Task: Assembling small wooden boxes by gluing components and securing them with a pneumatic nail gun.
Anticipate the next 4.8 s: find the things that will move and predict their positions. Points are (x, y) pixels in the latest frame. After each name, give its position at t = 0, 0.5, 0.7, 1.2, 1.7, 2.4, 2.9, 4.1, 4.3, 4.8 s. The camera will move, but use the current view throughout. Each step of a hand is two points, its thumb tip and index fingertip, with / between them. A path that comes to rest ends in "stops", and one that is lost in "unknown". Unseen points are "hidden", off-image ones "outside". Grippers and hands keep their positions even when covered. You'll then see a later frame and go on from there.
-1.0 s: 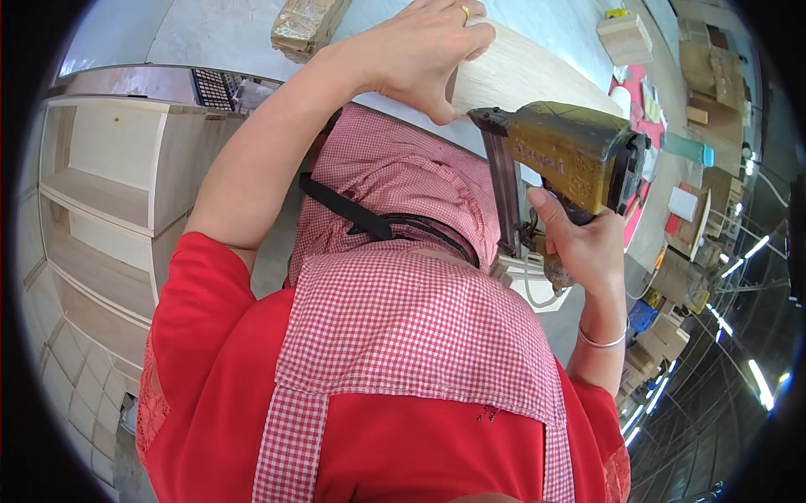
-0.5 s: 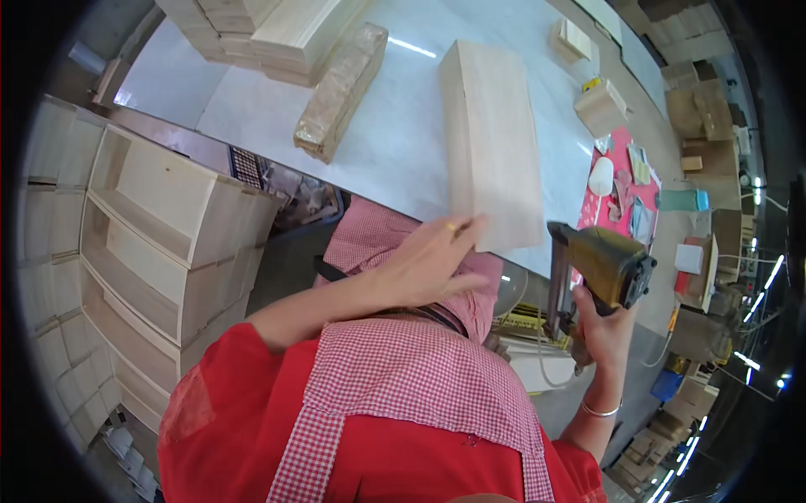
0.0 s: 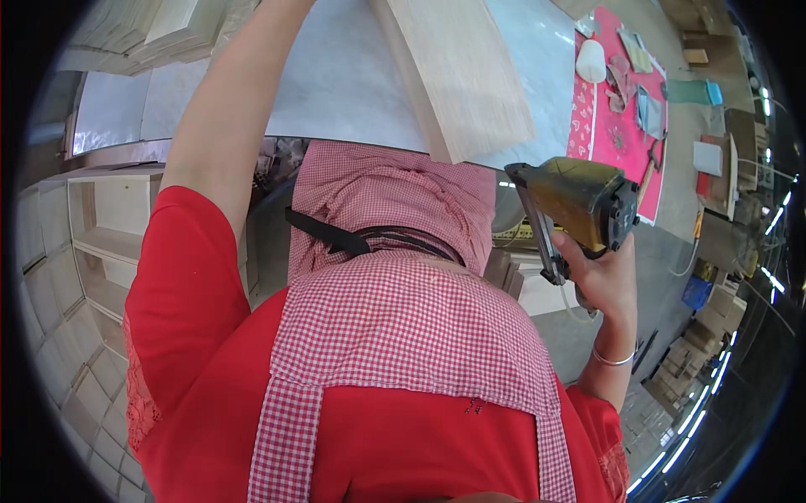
pneumatic nail gun: (573, 207) (578, 188) (577, 184) (578, 179) (581, 177) (587, 182) (601, 182) (636, 200) (619, 190) (606, 190)
long light wooden box: (456, 69) (460, 79) (463, 83) (467, 93) (472, 103) (475, 105) (475, 86) (482, 97) (497, 98) (504, 99)
right hand: (555, 235)/(567, 220) (560, 224)/(577, 185) (559, 217)/(575, 182) (563, 215)/(575, 178) (565, 214)/(580, 182) (568, 213)/(580, 199) (581, 207)/(594, 195) (617, 215)/(623, 212) (604, 208)/(610, 205) (579, 212)/(589, 207)

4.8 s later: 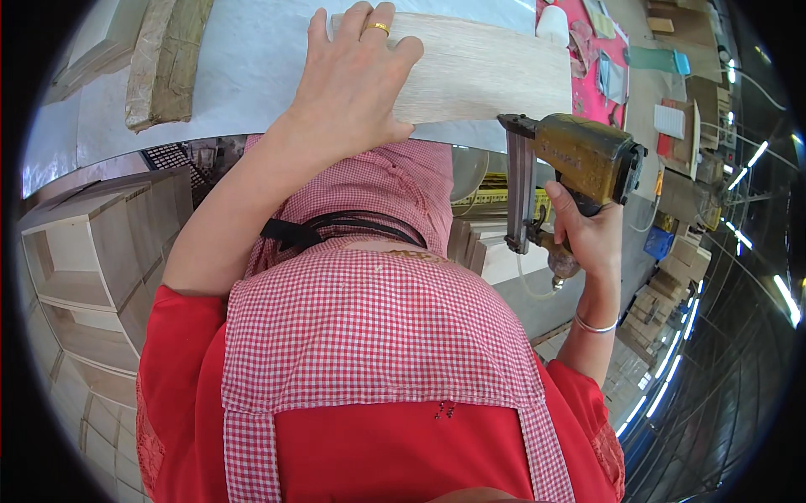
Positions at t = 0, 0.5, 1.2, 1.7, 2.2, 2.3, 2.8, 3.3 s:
pneumatic nail gun: (573, 163) (515, 171) (498, 168) (483, 88) (478, 85) (478, 81) (631, 123) (578, 108)
long light wooden box: (460, 69) (446, 68) (455, 66) (427, 51) (422, 52) (422, 50) (435, 59) (341, 25)
left hand: (395, 113)/(408, 43) (373, 139)/(350, 7) (379, 128)/(367, 16) (387, 128)/(353, 14) (383, 135)/(352, 18) (381, 134)/(351, 18) (352, 87)/(298, 27) (258, 133)/(264, 140)
right hand: (545, 187)/(555, 180) (486, 213)/(500, 182) (454, 220)/(475, 181) (454, 137)/(477, 118) (448, 132)/(470, 118) (450, 131)/(470, 118) (617, 134)/(626, 131) (566, 126)/(589, 119)

